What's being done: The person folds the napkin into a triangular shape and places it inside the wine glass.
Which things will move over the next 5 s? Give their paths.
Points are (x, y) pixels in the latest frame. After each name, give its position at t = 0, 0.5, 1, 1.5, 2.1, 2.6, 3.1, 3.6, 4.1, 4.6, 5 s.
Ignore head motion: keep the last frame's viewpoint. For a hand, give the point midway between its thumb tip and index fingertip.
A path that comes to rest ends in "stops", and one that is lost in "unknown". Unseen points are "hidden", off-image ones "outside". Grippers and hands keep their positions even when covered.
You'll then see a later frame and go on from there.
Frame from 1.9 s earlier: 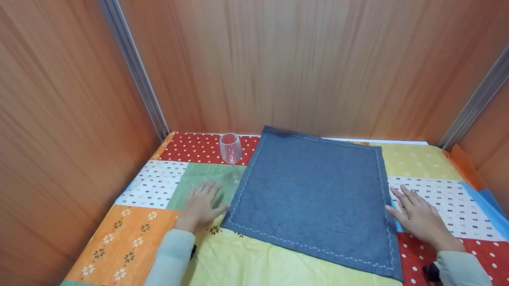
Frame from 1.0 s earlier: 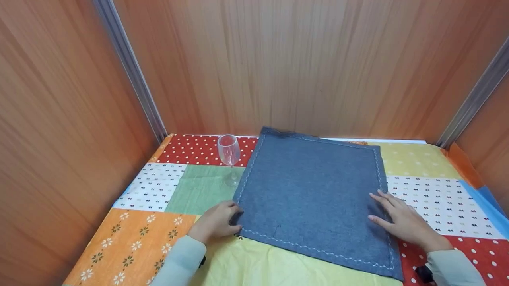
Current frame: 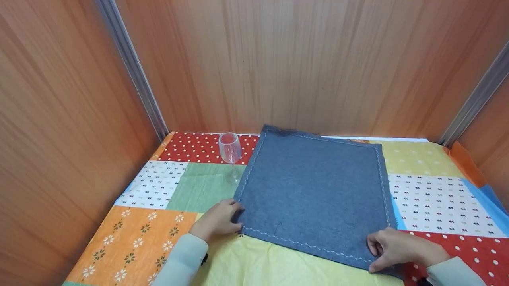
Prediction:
blue-gray cloth napkin: (317, 195) (317, 194) (316, 191) (314, 187) (311, 184) (308, 183) (308, 183) (305, 179) (305, 180) (307, 181) (311, 182)
left hand: (239, 217) (239, 217) (239, 217) (239, 217) (239, 216) (239, 217) (239, 217) (240, 217) (239, 217) (245, 218) (256, 214)
right hand: (369, 263) (372, 264) (373, 231) (374, 204) (339, 181) (320, 182) (342, 183) (327, 176) (343, 177) (345, 182) (349, 188)

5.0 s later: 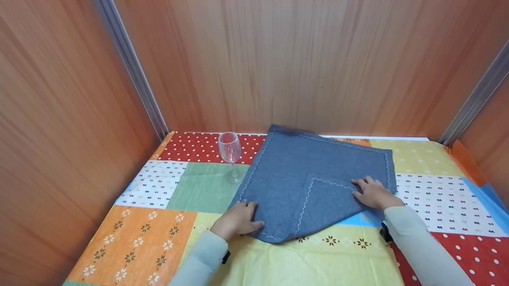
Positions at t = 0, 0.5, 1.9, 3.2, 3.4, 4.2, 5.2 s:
blue-gray cloth napkin: (311, 181) (319, 183) (326, 191) (328, 197) (328, 197) (328, 195) (325, 189)
left hand: (256, 213) (265, 208) (259, 202) (235, 201) stops
right hand: (349, 187) (358, 198) (361, 219) (360, 225) (355, 223) (339, 194) (344, 181)

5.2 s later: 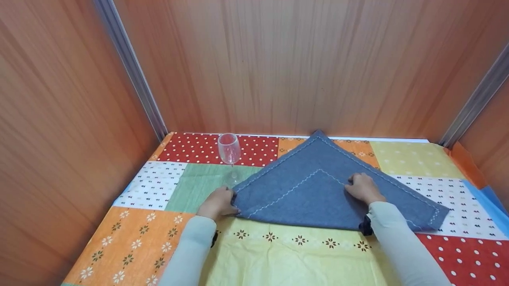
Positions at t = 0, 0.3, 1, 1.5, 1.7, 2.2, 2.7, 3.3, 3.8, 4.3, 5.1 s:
blue-gray cloth napkin: (325, 191) (325, 191) (325, 191) (326, 197) (327, 199) (326, 206) (324, 213) (324, 213) (323, 211) (323, 205) (323, 204)
left hand: (233, 205) (233, 206) (233, 204) (230, 209) (229, 212) (226, 220) (221, 228) (222, 225) (219, 218) (220, 217) (217, 220)
right hand: (344, 183) (344, 185) (348, 189) (349, 197) (349, 200) (349, 208) (348, 216) (336, 204) (333, 181) (337, 167) (339, 171)

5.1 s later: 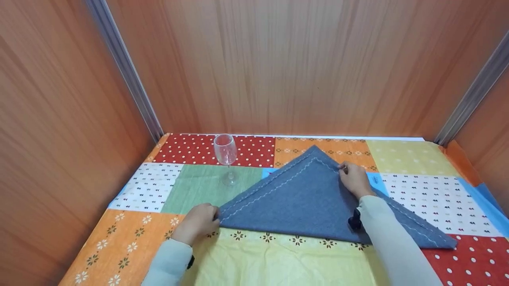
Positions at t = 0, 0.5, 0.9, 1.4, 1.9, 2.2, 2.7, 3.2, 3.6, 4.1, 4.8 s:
left hand: (214, 221) (213, 218) (213, 222) (209, 230) (209, 230) (208, 227) (212, 221) (213, 218) (216, 218) (218, 216) (221, 213)
right hand: (336, 170) (337, 177) (337, 178) (336, 183) (335, 181) (336, 174) (338, 173) (346, 180) (340, 176) (329, 170) (337, 174)

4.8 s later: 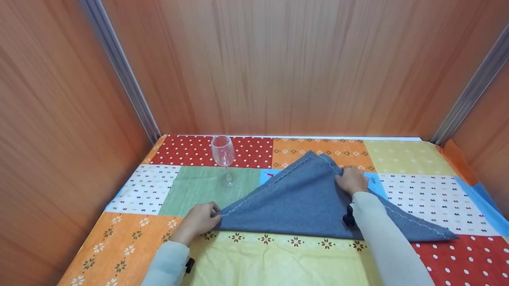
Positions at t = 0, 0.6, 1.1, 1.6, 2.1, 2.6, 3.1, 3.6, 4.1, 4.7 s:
left hand: (219, 214) (242, 200) (258, 190) (258, 188) (257, 194) (257, 189) (257, 193) (281, 211) (295, 234) (293, 227)
right hand: (335, 175) (332, 164) (323, 168) (331, 171) (345, 182) (347, 180) (345, 178) (347, 179) (349, 183) (357, 183)

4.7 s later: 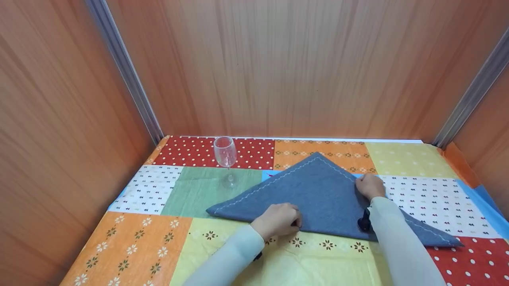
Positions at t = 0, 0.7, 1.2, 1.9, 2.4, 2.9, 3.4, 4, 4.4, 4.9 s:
blue-gray cloth napkin: (321, 201) (328, 191) (333, 187) (333, 186) (331, 184) (327, 181) (324, 180) (324, 179) (324, 182) (321, 183)
left hand: (294, 227) (294, 210) (292, 199) (300, 203) (291, 192) (286, 189) (287, 187) (320, 217) (314, 216) (305, 211)
right hand: (359, 184) (366, 183) (371, 183) (373, 186) (368, 186) (363, 185) (359, 185) (359, 185) (357, 189) (357, 194)

